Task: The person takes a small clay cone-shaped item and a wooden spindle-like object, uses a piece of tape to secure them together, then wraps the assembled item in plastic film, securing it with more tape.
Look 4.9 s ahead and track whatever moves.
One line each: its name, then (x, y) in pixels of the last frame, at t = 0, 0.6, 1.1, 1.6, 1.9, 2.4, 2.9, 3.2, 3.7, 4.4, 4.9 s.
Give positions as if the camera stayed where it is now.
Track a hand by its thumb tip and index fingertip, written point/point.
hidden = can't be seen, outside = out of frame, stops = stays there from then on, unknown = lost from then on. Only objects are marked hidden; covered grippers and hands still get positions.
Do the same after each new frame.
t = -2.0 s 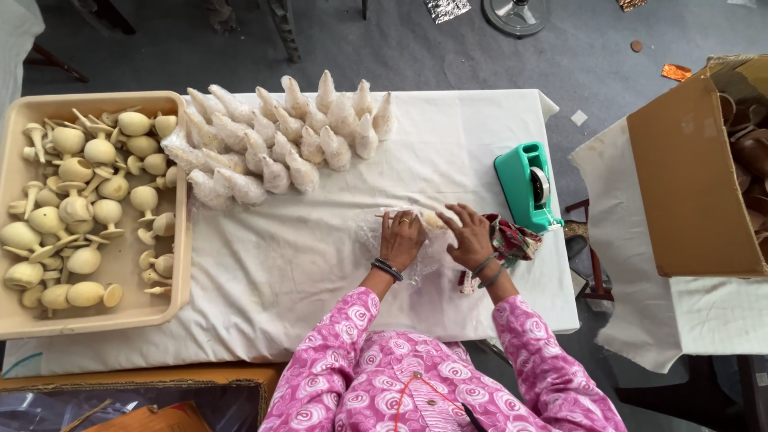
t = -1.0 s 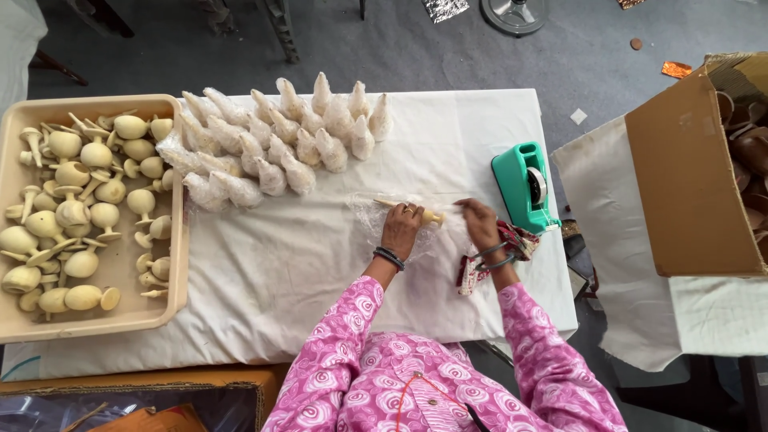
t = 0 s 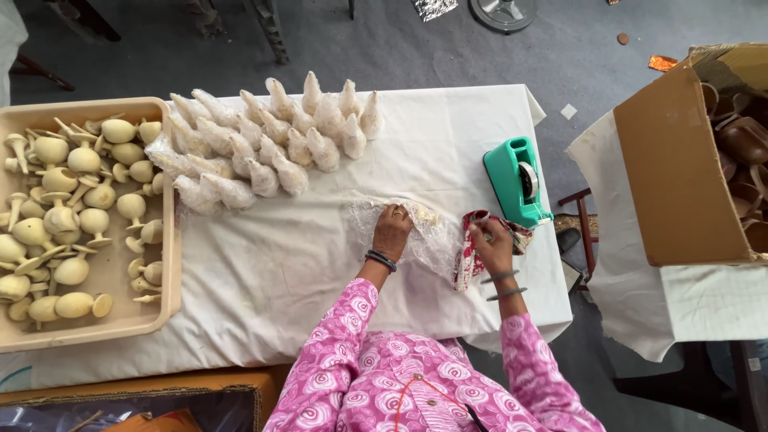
pointed wooden spindle ornament: (412, 214) (400, 207) (406, 205) (421, 215) (419, 213) (418, 212) (409, 208) (396, 203) (394, 207) (398, 214) (398, 214)
clear plastic film sheet: (409, 233) (398, 229) (390, 219) (401, 229) (387, 226) (377, 215) (380, 215) (375, 212) (384, 229) (391, 235) (393, 230)
left hand: (406, 221)/(407, 219) (383, 220)/(386, 209) (421, 237)/(415, 220) (418, 223)/(419, 200) (418, 224)/(419, 200) (424, 227)/(422, 200) (421, 228)/(413, 203) (413, 229)/(405, 205) (369, 201)/(354, 184) (380, 206)/(364, 196) (384, 203)/(371, 198)
right hand: (466, 230)/(466, 226) (420, 223)/(412, 203) (420, 222)/(428, 194) (433, 240)/(442, 225) (422, 241)/(425, 238) (410, 247)/(418, 230) (423, 218)/(428, 198) (411, 221)/(410, 200) (405, 230)/(402, 211) stops

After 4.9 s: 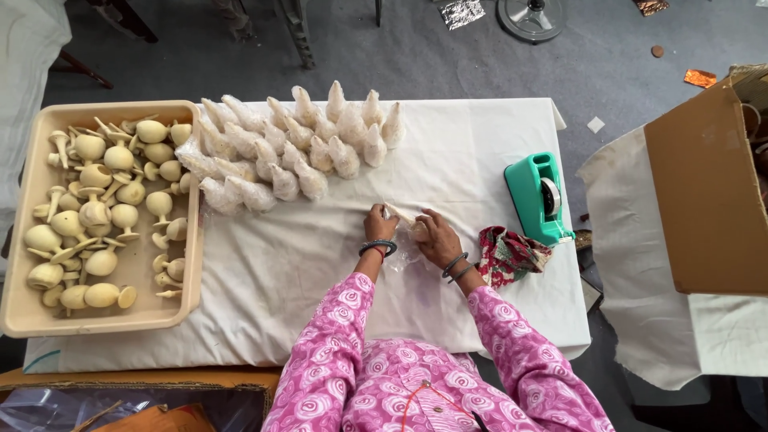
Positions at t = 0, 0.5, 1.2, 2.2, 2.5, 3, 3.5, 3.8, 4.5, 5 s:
pointed wooden spindle ornament: (412, 226) (410, 221) (415, 233) (416, 233) (421, 246) (432, 249) (434, 251) (413, 240) (409, 227) (410, 228)
clear plastic film sheet: (406, 241) (403, 247) (398, 250) (417, 249) (419, 257) (430, 258) (433, 259) (414, 247) (416, 236) (413, 235)
left hand: (398, 214)/(386, 209) (404, 218)/(403, 216) (402, 220)/(426, 210) (413, 224)/(416, 235) (407, 221)/(437, 239) (430, 234)/(440, 241) (427, 230)/(444, 233) (404, 217)/(417, 221) (411, 218)/(407, 216) (399, 211)/(402, 210)
right hand: (417, 245)/(417, 217) (415, 247)/(414, 217) (415, 258)/(418, 226) (423, 217)/(428, 224) (424, 220)/(427, 227) (431, 215)/(439, 234) (426, 222)/(438, 188) (441, 219)/(455, 198) (419, 255)/(425, 246) (438, 259)/(452, 238)

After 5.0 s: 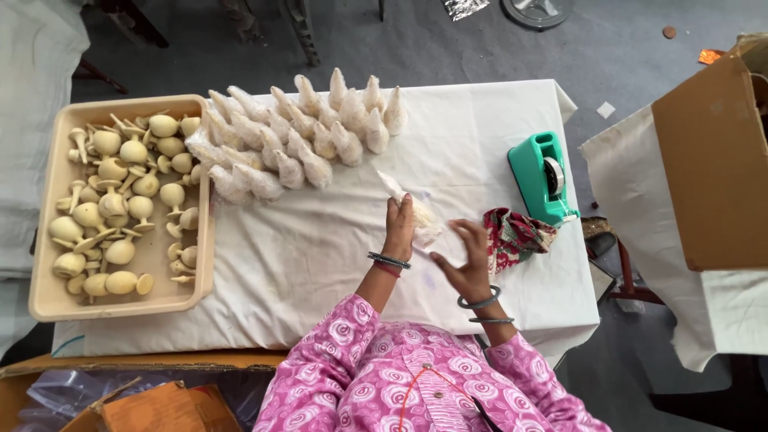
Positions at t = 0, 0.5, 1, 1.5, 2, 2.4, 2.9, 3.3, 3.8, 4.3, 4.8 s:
clear plastic film sheet: (421, 221) (422, 220) (411, 211) (416, 217) (423, 221) (409, 209) (417, 218) (420, 218) (420, 213) (425, 213) (422, 219)
left hand: (406, 197)/(410, 196) (415, 199)/(418, 198) (409, 193)/(417, 192) (413, 205)/(425, 202) (426, 206)/(428, 202) (410, 196)/(408, 195) (409, 199)/(421, 200) (409, 209)/(416, 204) (431, 222)/(420, 212) (433, 225)/(430, 213) (428, 223)/(427, 212)
right hand: (445, 243)/(459, 221) (430, 227)/(433, 223) (452, 240)/(450, 227) (448, 226)/(447, 225) (433, 229)/(443, 224) (450, 233)/(457, 224) (430, 229)/(432, 224) (420, 236)/(418, 233) (432, 214)/(448, 199) (439, 208)/(439, 221) (439, 214)/(441, 189)

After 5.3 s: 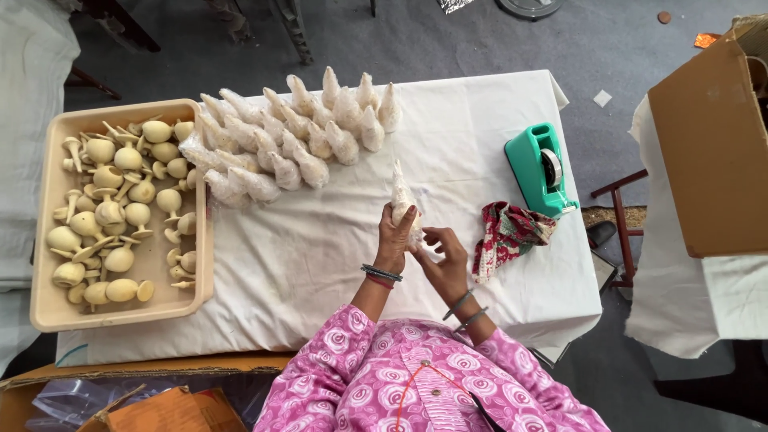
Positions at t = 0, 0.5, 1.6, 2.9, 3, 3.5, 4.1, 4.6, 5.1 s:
pointed wooden spindle ornament: (406, 210) (409, 218) (418, 219) (404, 220) (404, 221) (405, 219) (406, 215) (398, 217) (397, 215)
left hand: (413, 207)/(407, 204) (404, 209)/(415, 206) (429, 229)/(416, 207) (400, 214)/(407, 212) (400, 216)/(408, 216) (410, 221)/(408, 212) (407, 217)/(411, 212) (402, 211)/(403, 208) (406, 215)/(402, 210)
right hand: (418, 240)/(425, 230) (417, 236)/(421, 229) (428, 216)/(429, 215) (417, 236)/(419, 234) (418, 237)/(423, 235) (420, 239)/(436, 223) (418, 229)/(417, 219) (439, 236)/(440, 232) (411, 246)/(415, 246)

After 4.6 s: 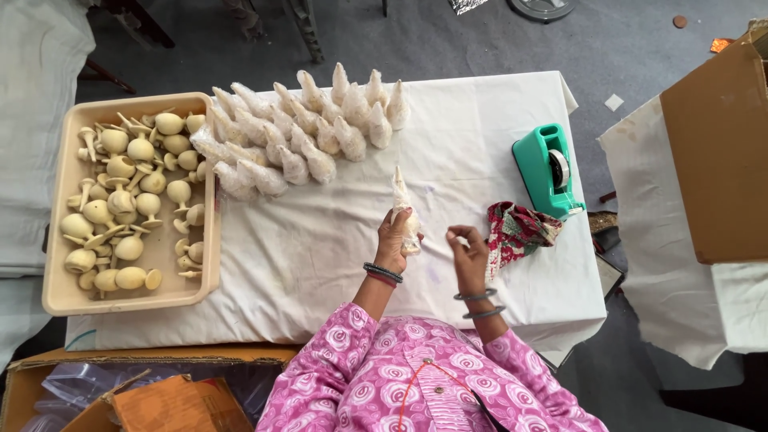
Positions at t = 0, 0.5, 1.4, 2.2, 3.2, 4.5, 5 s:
pointed wooden spindle ornament: (404, 215) (403, 213) (417, 218) (419, 221) (422, 219) (435, 224) (437, 227)
clear plastic film sheet: (406, 217) (405, 216) (418, 220) (419, 225) (423, 223) (435, 228) (437, 229)
piece of clear tape: hidden hidden hidden hidden (553, 196) (551, 213) (449, 222)
left hand: (409, 208)/(409, 206) (413, 213)/(409, 208) (426, 224)/(423, 214) (422, 222)/(429, 222) (425, 221)/(428, 221) (440, 225)/(441, 223) (448, 230)/(446, 227)
right hand: (445, 235)/(446, 231) (417, 244)/(421, 244) (439, 230)/(440, 226) (429, 222)/(433, 218) (558, 189)/(553, 191) (547, 212)/(549, 212) (455, 221)/(457, 221)

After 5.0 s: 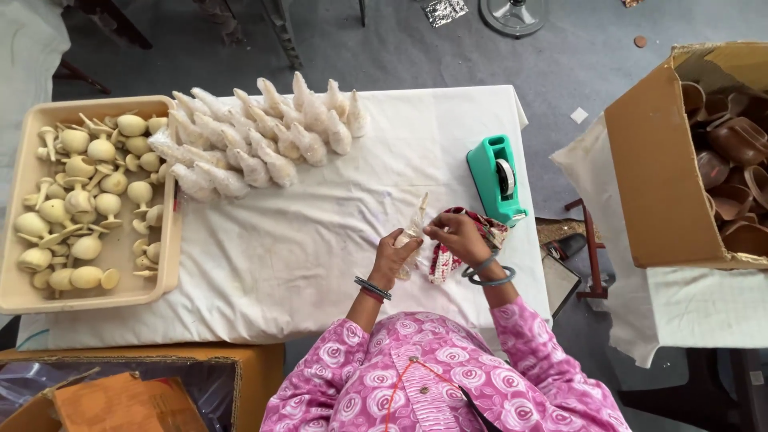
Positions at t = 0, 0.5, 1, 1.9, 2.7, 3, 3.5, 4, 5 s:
pointed wooden spindle ornament: (410, 236) (416, 235) (408, 231) (396, 221) (384, 219) (387, 217) (391, 220) (395, 225) (401, 233)
clear plastic film sheet: (410, 239) (416, 237) (407, 235) (396, 224) (385, 221) (388, 220) (392, 224) (395, 228) (401, 236)
piece of clear tape: (422, 232) (417, 230) (419, 233) (407, 233) hidden hidden hidden hidden hidden
left hand: (420, 240)/(419, 236) (418, 238)/(425, 232) (407, 231)/(416, 225) (407, 227)/(406, 221) (397, 218)/(391, 216) (402, 220)/(395, 219) (405, 223)/(400, 221) (406, 231)/(403, 226) (402, 228)/(409, 232)
right hand: (428, 231)/(430, 231) (420, 227)/(426, 230) (429, 228)/(431, 226) (416, 235)/(419, 230) (397, 254)/(400, 248) (405, 243)/(410, 244) (411, 239)/(412, 233) (412, 239)/(416, 242) (411, 245)/(410, 239)

